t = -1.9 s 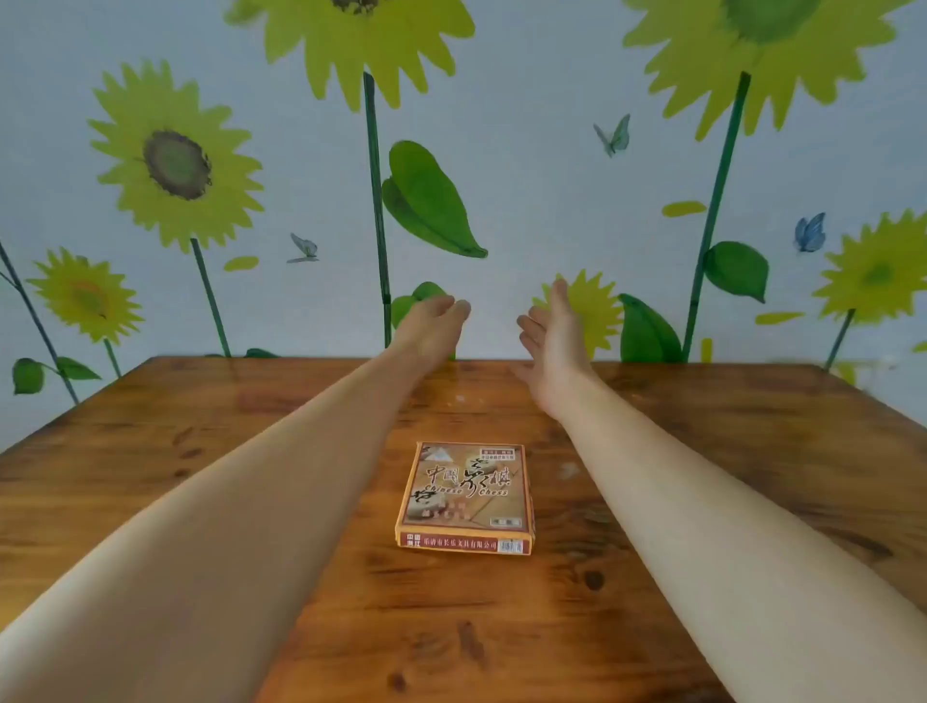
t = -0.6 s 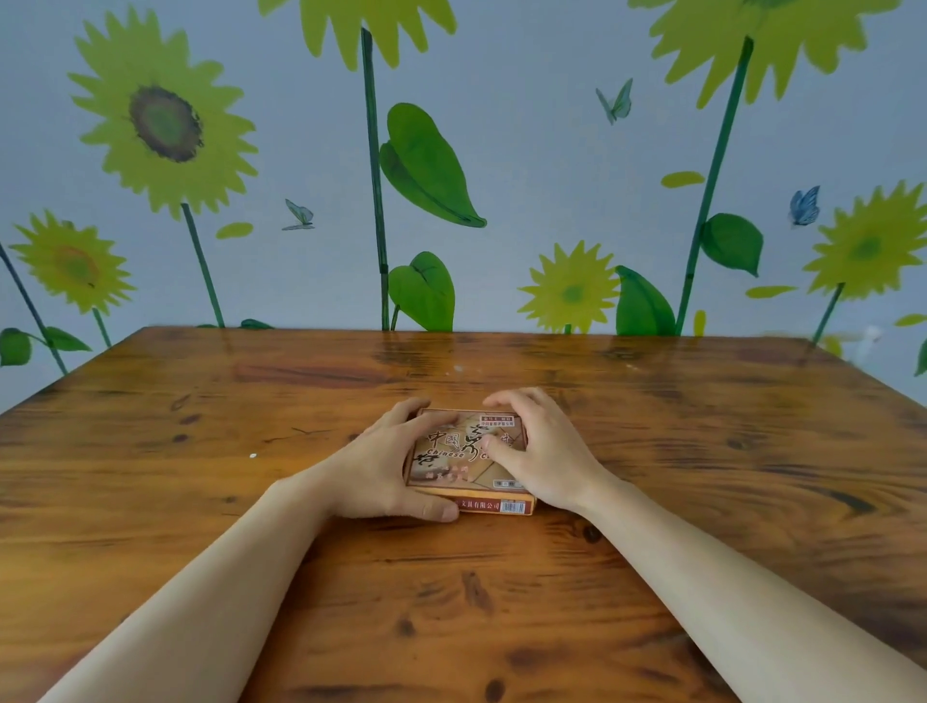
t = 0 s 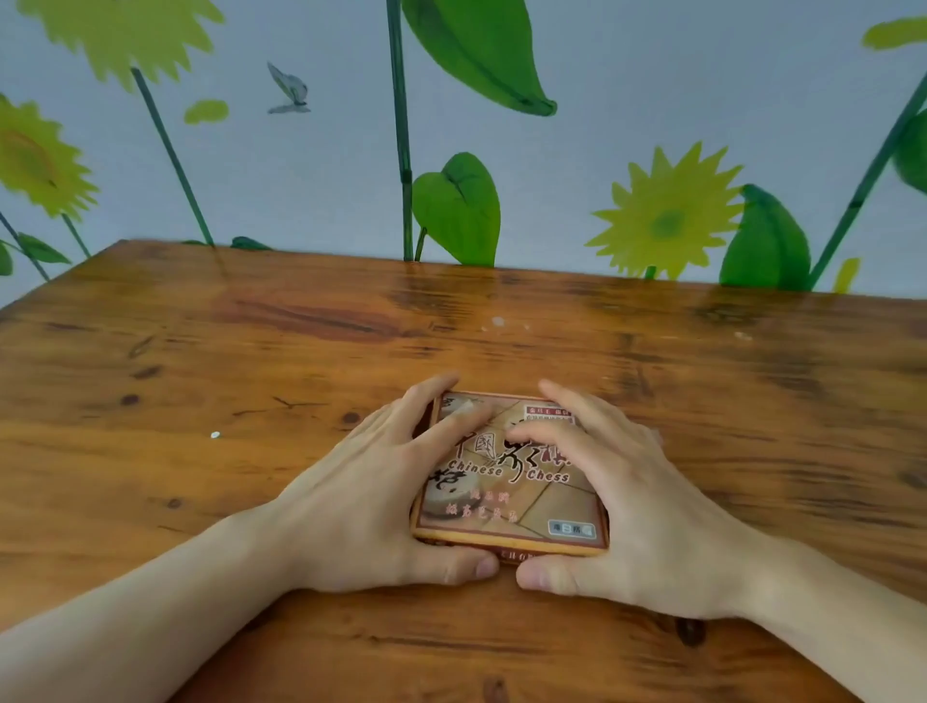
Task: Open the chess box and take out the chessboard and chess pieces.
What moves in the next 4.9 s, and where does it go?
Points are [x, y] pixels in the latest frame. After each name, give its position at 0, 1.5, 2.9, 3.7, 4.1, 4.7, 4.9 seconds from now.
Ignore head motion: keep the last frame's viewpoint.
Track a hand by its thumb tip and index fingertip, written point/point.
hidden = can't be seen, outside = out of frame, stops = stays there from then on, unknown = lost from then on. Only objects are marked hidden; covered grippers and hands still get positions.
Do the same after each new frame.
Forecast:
orange printed chess box lid: [510, 475] [545, 319] [632, 335] [632, 335] [632, 335] [611, 263] [616, 262]
white box tray: hidden [506, 482] hidden hidden [519, 431] [532, 394] [531, 393]
white and red chessboard sheet: hidden [448, 301] [498, 325] [569, 296] [596, 294] [579, 287] [593, 289]
bunch of round wooden chess pieces: hidden [506, 473] hidden hidden [519, 425] [531, 389] [530, 388]
left hand: [500, 579]/[502, 390] [456, 430]/[479, 388] unknown
right hand: [517, 593]/[501, 428] [560, 373]/[545, 295] [525, 290]/[517, 279] [621, 291]/[632, 281] [655, 266]/[684, 262] [565, 318]/[570, 281] [587, 317]/[589, 282]

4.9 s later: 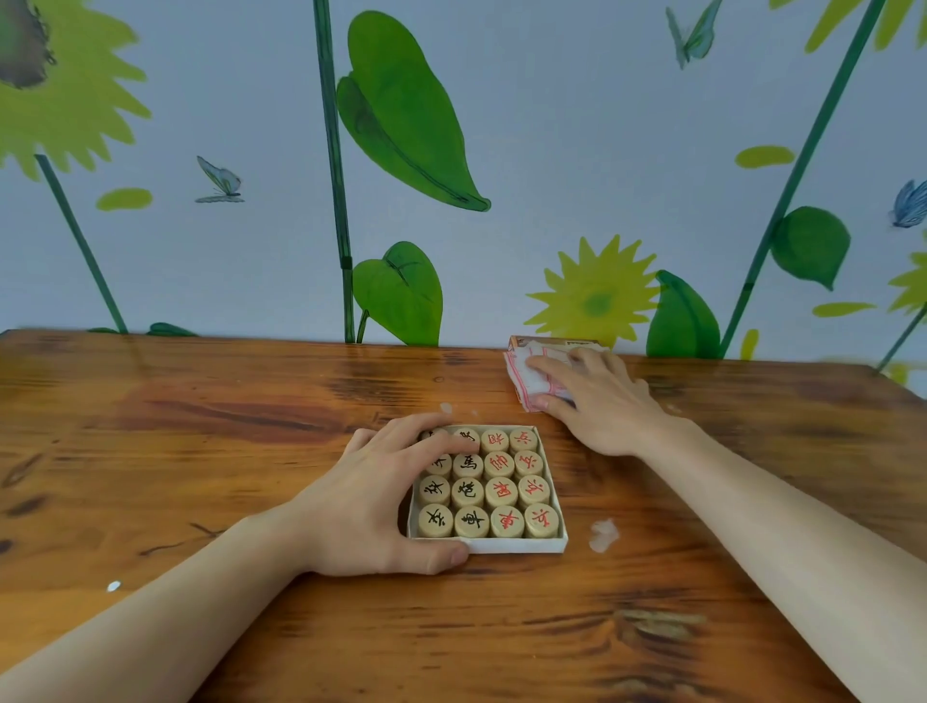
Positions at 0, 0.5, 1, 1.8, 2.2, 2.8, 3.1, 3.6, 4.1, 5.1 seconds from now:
orange printed chess box lid: [558, 344] [572, 376] [607, 456] stops
white box tray: [487, 488] [488, 487] [487, 490] [488, 495] [526, 476] [523, 460] [519, 460] [498, 462] [479, 461] [516, 422]
white and red chessboard sheet: [539, 373] [530, 371] [574, 409] stops
bunch of round wooden chess pieces: [485, 483] [487, 482] [486, 485] [487, 498] [522, 482] [511, 459] [500, 468] [475, 477] [443, 521] [463, 549]
left hand: [471, 558]/[482, 440] [471, 557]/[482, 439] [456, 484]/[468, 419] [469, 561]/[460, 421] [529, 549]/[522, 403] [533, 522]/[500, 365] [419, 372]/[435, 357] [408, 372]/[450, 364] [401, 372]/[440, 366] [402, 382]/[453, 383]
right hand: [534, 393]/[533, 356] [522, 374]/[523, 338] [502, 469]/[497, 428] [513, 565]/[505, 420] [535, 524]/[541, 376] [522, 516]/[542, 358] [514, 517]/[523, 360] [486, 521]/[496, 360] [464, 520]/[476, 367] [520, 466]/[517, 314]

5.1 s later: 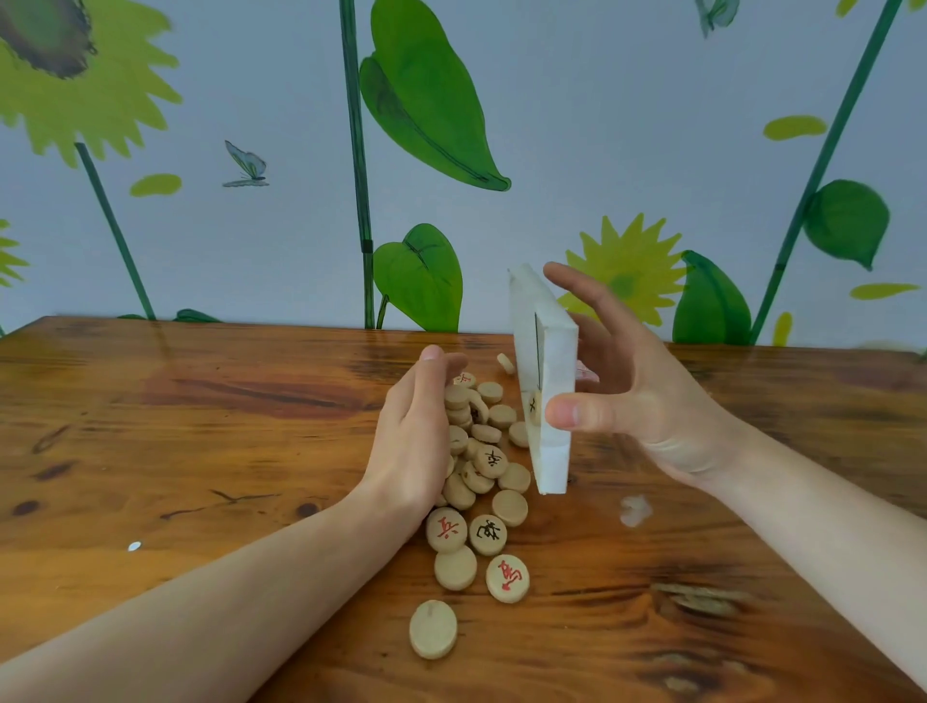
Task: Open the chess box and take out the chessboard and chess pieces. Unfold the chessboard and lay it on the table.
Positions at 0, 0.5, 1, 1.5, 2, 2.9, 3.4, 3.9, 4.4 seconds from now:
orange printed chess box lid: [651, 384] [651, 384] [651, 384] [651, 384] [651, 384] [651, 384] [617, 374] [603, 370] [667, 381]
white box tray: [543, 377] [562, 378] [563, 376] [570, 347] [533, 353] [365, 342] stops
white and red chessboard sheet: [584, 373] [584, 373] [584, 373] [584, 373] [584, 373] [584, 373] [584, 373] [611, 341] [692, 349]
left hand: [424, 346]/[475, 352] [483, 388]/[493, 369] [481, 385]/[495, 371] [544, 404]/[538, 399] [491, 388]/[519, 375] [332, 353]/[351, 350] [340, 358]/[349, 333] [417, 381]/[437, 357] [417, 368]/[439, 356]
right hand: [548, 421]/[542, 274] [572, 419]/[551, 258] [564, 419]/[557, 257] [580, 399]/[590, 280] [550, 411]/[579, 348] [547, 416]/[552, 375] [551, 410]/[546, 390] [576, 378]/[546, 377] [661, 384]/[626, 378]

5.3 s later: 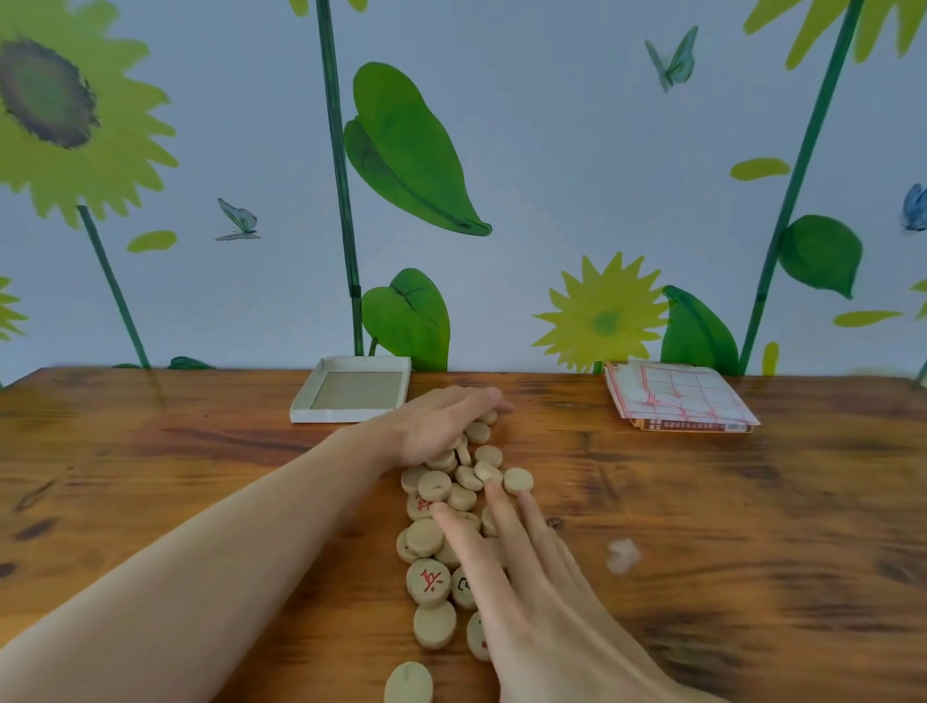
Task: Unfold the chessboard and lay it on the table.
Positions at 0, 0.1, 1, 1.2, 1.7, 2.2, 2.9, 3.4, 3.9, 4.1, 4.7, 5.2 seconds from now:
white and red chessboard sheet: [678, 394] [678, 394] [678, 394] [678, 394] [678, 394] [678, 394] [678, 394] [682, 389] [616, 403] [595, 428] [569, 505] [566, 502]
bunch of round wooden chess pieces: [450, 510] [450, 511] [432, 563] [408, 561] [272, 530] [280, 509] stops
left hand: [495, 387]/[513, 407] [495, 388]/[513, 418] outside/[466, 440] [421, 696]/[439, 445] [290, 627]/[322, 432] [306, 597]/[332, 385] [643, 514]/[610, 375] [618, 467]/[608, 392] [588, 446]/[577, 384] [545, 412]/[517, 344] [522, 444]/[540, 430] [519, 446]/[536, 432]
right hand: [433, 587]/[424, 494] [414, 619]/[426, 484] [421, 652]/[414, 460] [385, 642]/[392, 464] [250, 590]/[281, 457] [266, 539]/[300, 419] [571, 466]/[589, 387] [646, 430]/[646, 397] [617, 437]/[617, 382] [628, 392]/[621, 351] [578, 408]/[581, 367] [568, 443]/[594, 403]

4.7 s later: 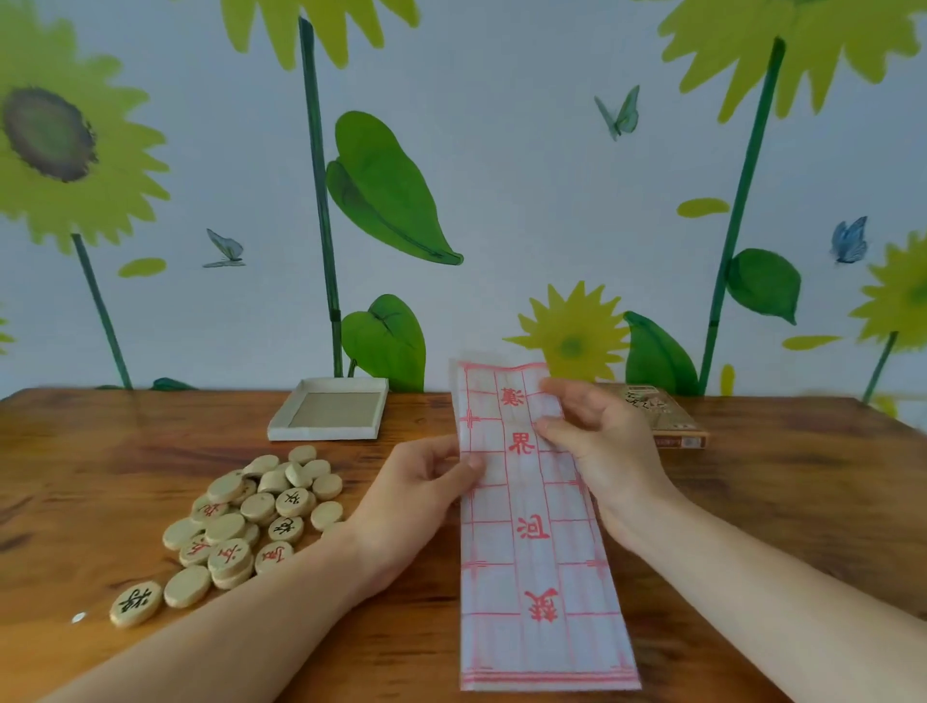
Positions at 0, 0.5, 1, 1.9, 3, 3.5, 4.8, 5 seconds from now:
white and red chessboard sheet: [529, 515] [525, 511] [519, 557] [517, 465] [495, 490] [521, 455] [526, 459] [542, 495]
left hand: [482, 455]/[500, 443] [479, 457]/[496, 444] [468, 432]/[508, 460] [418, 427]/[442, 422] [445, 454]/[489, 430] [373, 412]/[405, 408] [388, 429]/[366, 365] [487, 485]/[493, 411]
right hand: [537, 422]/[539, 384] [527, 454]/[549, 416] [485, 477]/[496, 457] [587, 422]/[576, 412] [538, 434]/[526, 446] [640, 395]/[624, 407] [646, 417]/[651, 395] [649, 425]/[653, 414]

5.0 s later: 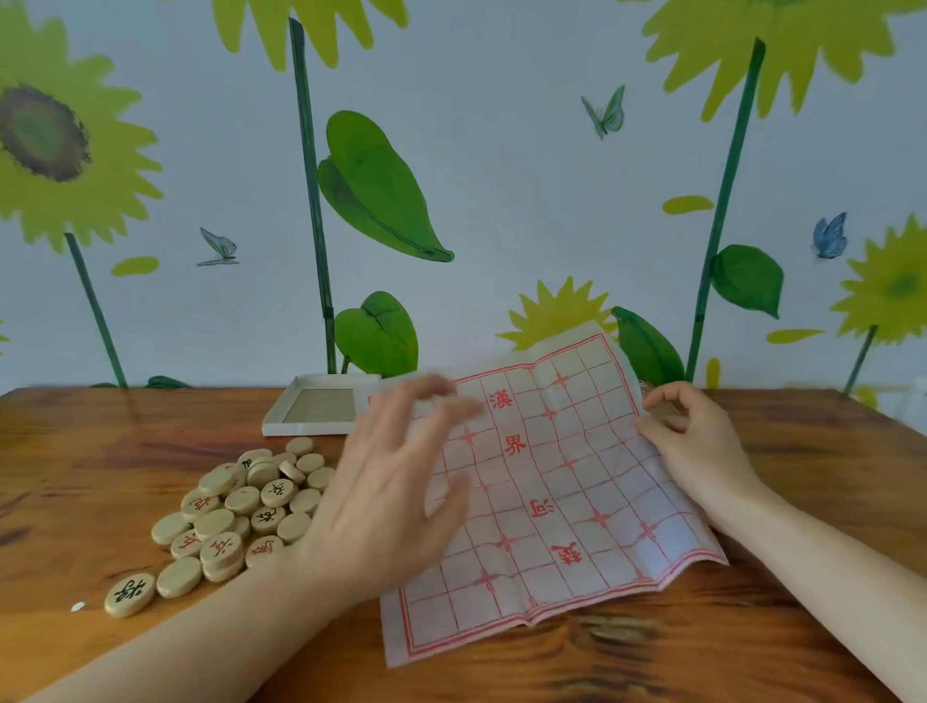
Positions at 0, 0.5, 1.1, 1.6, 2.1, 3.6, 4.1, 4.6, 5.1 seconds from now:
orange printed chess box lid: [621, 399] [621, 399] [621, 399] [621, 399] [621, 399] [621, 399] [666, 406] stops
white and red chessboard sheet: [533, 486] [527, 465] [512, 474] [480, 459] [514, 412] [501, 539] [503, 544] [515, 540] [517, 541]
left hand: [477, 473]/[483, 402] [494, 489]/[484, 515] [444, 442]/[459, 458] [361, 376]/[422, 427] [402, 442]/[431, 405] [385, 611]/[430, 471] [384, 618]/[443, 471] [396, 615]/[440, 475] [401, 613]/[442, 472]
right hand: [636, 416]/[640, 405] [629, 433]/[623, 418] [641, 424]/[616, 417] [593, 404]/[570, 412] [627, 366]/[605, 361] [606, 441]/[589, 412] [625, 418]/[613, 409] [593, 483]/[577, 428] [599, 482]/[581, 429]

